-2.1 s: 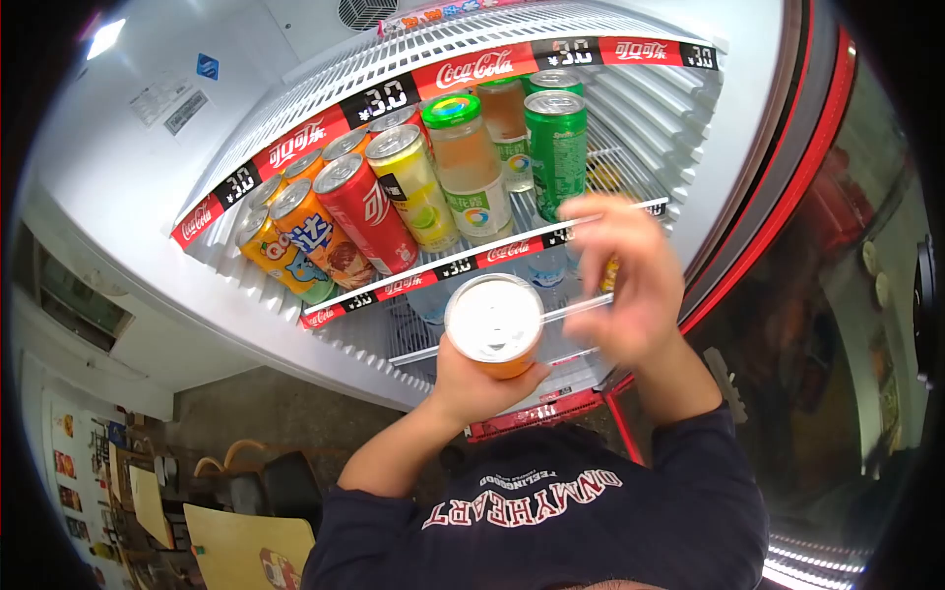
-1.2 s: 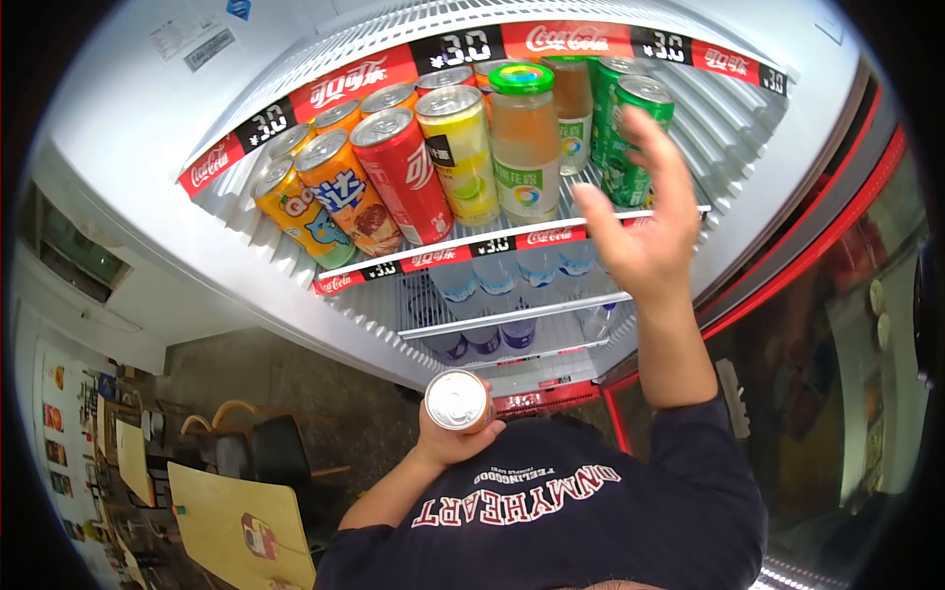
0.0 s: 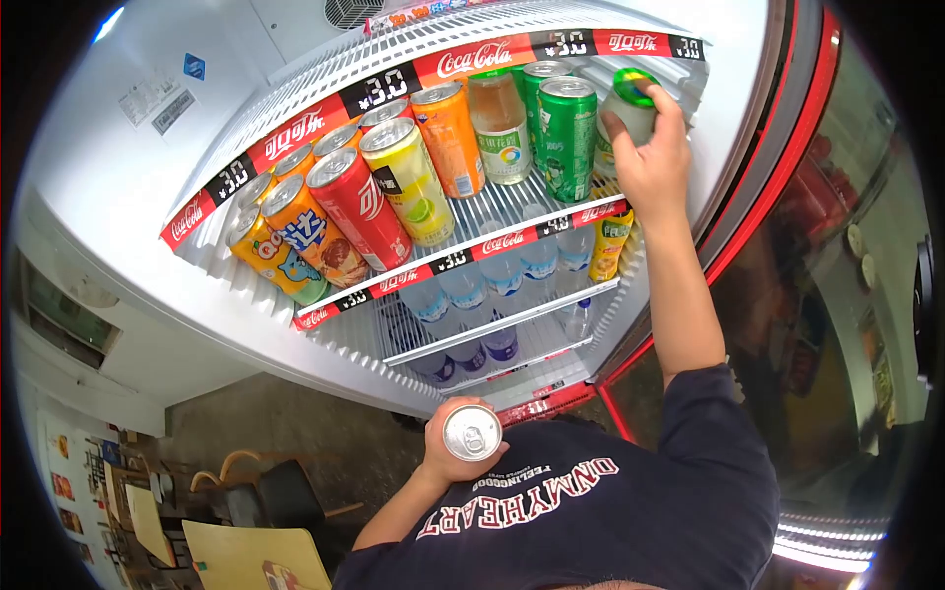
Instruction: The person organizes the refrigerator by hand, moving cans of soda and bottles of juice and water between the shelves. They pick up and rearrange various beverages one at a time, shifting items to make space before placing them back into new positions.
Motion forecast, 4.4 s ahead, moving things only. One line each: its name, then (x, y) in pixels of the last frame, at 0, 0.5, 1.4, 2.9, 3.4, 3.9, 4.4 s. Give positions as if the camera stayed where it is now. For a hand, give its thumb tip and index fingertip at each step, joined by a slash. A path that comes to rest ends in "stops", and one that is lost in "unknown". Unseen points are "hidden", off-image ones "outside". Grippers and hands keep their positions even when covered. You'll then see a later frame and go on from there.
orange Fanta can: (472, 434) (448, 434) (454, 441) (471, 419) stops
clear drink bottle with green cap: (626, 121) (587, 69) stops
clear drink bottle with green cap: (501, 127) (501, 127) (494, 148) (641, 141) (617, 120) (619, 111) (627, 120)
left hand: (504, 447)/(474, 402) (484, 449)/(452, 407) (493, 454)/(458, 414) (501, 439)/(471, 397) stops
right hand: (609, 117)/(641, 82) (610, 138)/(614, 116) (487, 116)/(488, 75) (629, 117)/(663, 104) (610, 95)/(624, 58) (617, 133)/(609, 90) (547, 217)/(541, 159)

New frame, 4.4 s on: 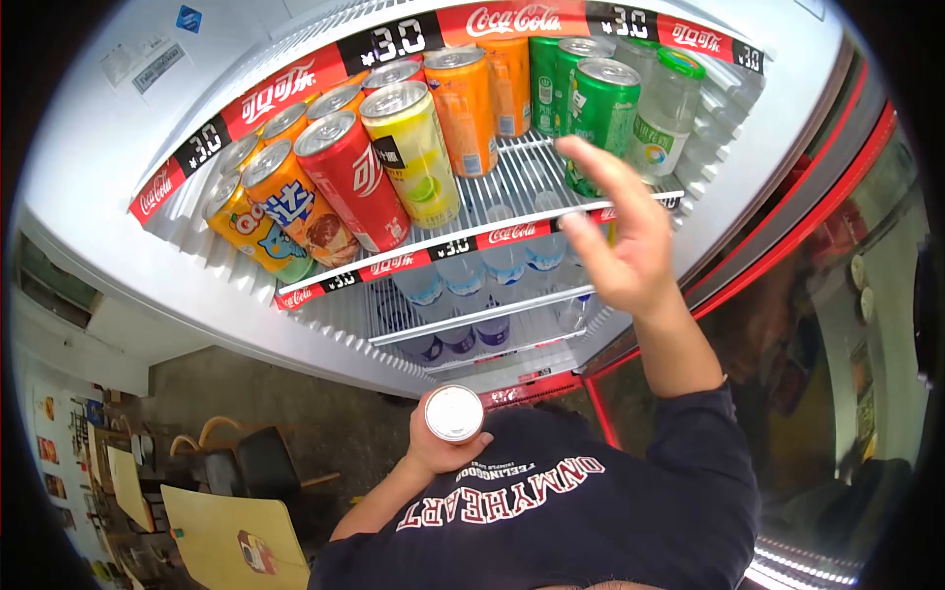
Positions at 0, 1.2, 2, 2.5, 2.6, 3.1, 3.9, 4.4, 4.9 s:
orange Fanta can: (453, 414) (446, 432) (442, 431) (423, 386) (424, 383) (438, 400) (457, 404) (455, 409) (420, 390)
orange Fanta can: (462, 112) (462, 112) (462, 112) (459, 119) (463, 117) (502, 121) (576, 149) (582, 150) (555, 322)
left hand: (488, 437)/(457, 393) (483, 451)/(453, 409) (480, 450)/(450, 409) (450, 439)/(447, 355) (441, 437)/(450, 351) (458, 440)/(454, 373) (478, 445)/(464, 379) (478, 448)/(461, 384) (455, 396)/(403, 360)
right hand: (571, 216)/(573, 148) (557, 80)/(553, 83) (505, 81)/(527, 57) (481, 118)/(482, 38) (472, 118)/(483, 46) (486, 132)/(530, 59) (566, 164)/(617, 103) (567, 165)/(617, 122) (562, 367)/(643, 315)

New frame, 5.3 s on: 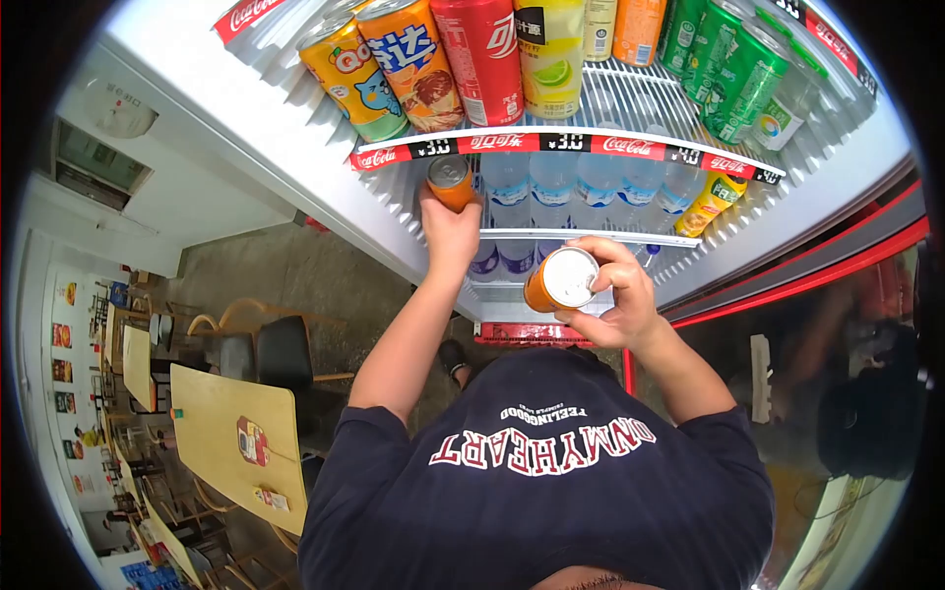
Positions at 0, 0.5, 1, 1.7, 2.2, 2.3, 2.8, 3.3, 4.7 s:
orange Fanta can: (560, 280) (557, 270) (439, 240) (448, 175) (456, 164) (457, 177) (453, 175) (453, 175) hidden
orange Fanta can: (639, 31) (639, 31) (639, 31) (631, 24) (640, 21) (646, 30) (528, 298) (440, 202) (440, 181)
orange Fanta can: hidden hidden hidden hidden hidden hidden outside outside (676, 188)
left hand: (476, 196)/(437, 176) (486, 245)/(439, 205) (478, 254)/(432, 226) (471, 191)/(430, 175) (478, 168)/(433, 149) (478, 192)/(431, 168) (554, 300)/(480, 238) (466, 213)/(416, 198) (503, 295)/(428, 235)
right hand: (560, 312)/(593, 282) (558, 303)/(591, 270) (598, 182)/(601, 113) (653, 11)/outside (636, 27)/outside (642, 39)/outside (528, 332)/(504, 262) outside (699, 233)/(774, 142)

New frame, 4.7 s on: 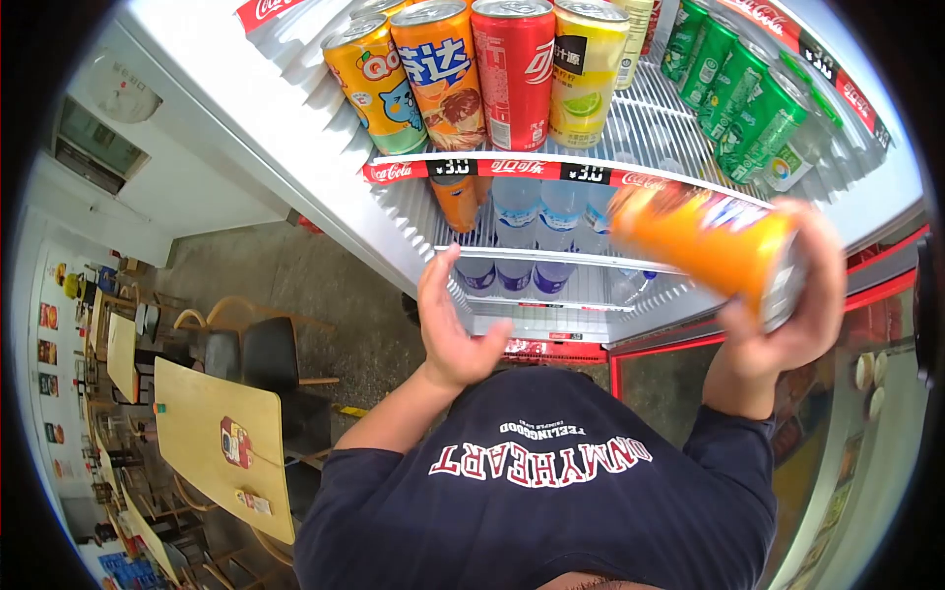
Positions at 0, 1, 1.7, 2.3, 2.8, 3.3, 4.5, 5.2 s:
orange Fanta can: (706, 245) (455, 195) (480, 199) stops
yellow lemon drink can: (586, 74) (586, 74) (585, 68) (609, 73) (625, 75) (643, 51) (648, 75) (684, 157)
yellow lemon drink can: (632, 44) (632, 44) (632, 44) (632, 44) (632, 44) (634, 3) (744, 108) (857, 219)
left hand: (512, 321)/(442, 257) (477, 208)/(438, 188) (468, 269)/(422, 231) (484, 301)/(461, 265) (537, 263)/(542, 234) (670, 130)/(677, 37) (666, 123)/(600, 25) (694, 202)/(648, 85)
right hand: (719, 286)/(798, 209) (663, 110)/(673, 57) (568, 108)/(626, 32) (599, 108)/(648, 44) (623, 106)/(665, 48) (635, 15)/outside (707, 126)/(752, 65) (847, 225)/(889, 201)

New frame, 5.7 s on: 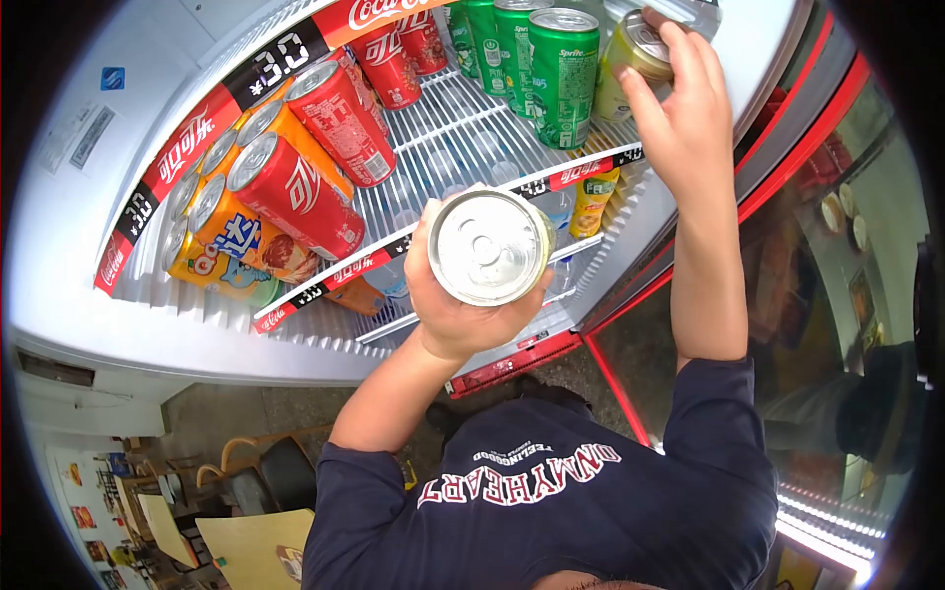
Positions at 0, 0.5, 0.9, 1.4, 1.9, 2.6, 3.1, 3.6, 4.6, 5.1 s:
yellow lemon drink can: (493, 245) (484, 258) (505, 253) (621, 213) (642, 91) (627, 77) stops
yellow lemon drink can: (635, 68) (608, 62) (592, 57) (589, 1) stops
green Sprite can: (518, 55) (518, 55) (518, 55) (518, 55) (518, 55) (518, 55) (509, 37) (534, 58) (529, 50) (529, 50)
green Sprite can: (487, 46) (487, 46) (487, 46) (487, 46) (487, 46) (485, 42) (493, 33) (500, 26) (492, 38) (492, 38)
left hand: (545, 271)/(429, 204) (542, 280)/(434, 214) (551, 290)/(453, 208) (613, 255)/(583, 155) (485, 52)/(460, 56) (451, 8)/(450, 18) (468, 9)/(463, 10) (474, 13)/(471, 11) (532, 190)/(478, 109) (427, 375)/(418, 353)
right hand: (636, 70)/(651, 22) (642, 70)/(632, 12) (609, 48)/outside (594, 252)/(644, 139) (622, 87)/(660, 35) (606, 82)/(645, 42) (542, 133)/(598, 75) (562, 116)/(611, 63) (556, 162)/(582, 118) (367, 58)/(359, 31)

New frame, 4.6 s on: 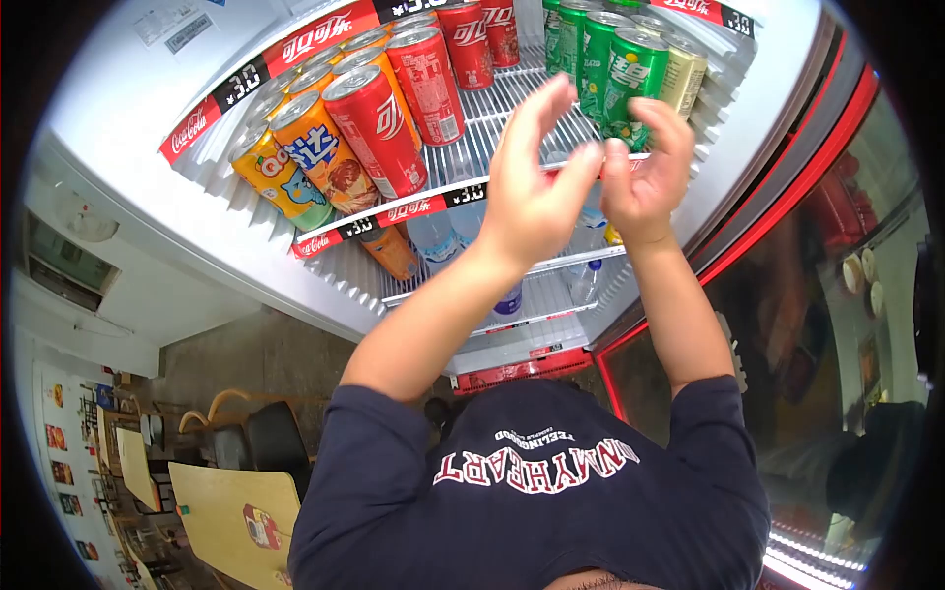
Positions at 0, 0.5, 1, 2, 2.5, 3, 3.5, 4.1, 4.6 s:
red Coca-Cola can: (376, 131) (376, 131) (376, 131) (385, 125) (457, 101) (481, 74) (490, 78) (486, 52) (486, 50)
red Coca-Cola can: (427, 86) (427, 86) (427, 86) (430, 88) (482, 68) (522, 64) (522, 51) (520, 31) (514, 44)
red Coca-Cola can: (468, 47) (467, 51) (487, 54) (514, 20) hidden hidden hidden hidden hidden
left hand: (591, 153)/(556, 84) (460, 319)/(458, 292) (448, 297)/(445, 271) (409, 137)/(394, 92) (474, 126)/(472, 95) (497, 58)/(467, 35) (487, 30)/(465, 12) (487, 18)/outside (438, 34)/(427, 13)
right hand: (612, 141)/(638, 105) (456, 37)/(452, 14) (475, 21)/(475, 5) (408, 71)/(428, 26) (463, 36)/(477, 13) (514, 28)/(512, 14) (516, 40)/(513, 10) (527, 47)/(518, 11) (529, 46)/(519, 12)

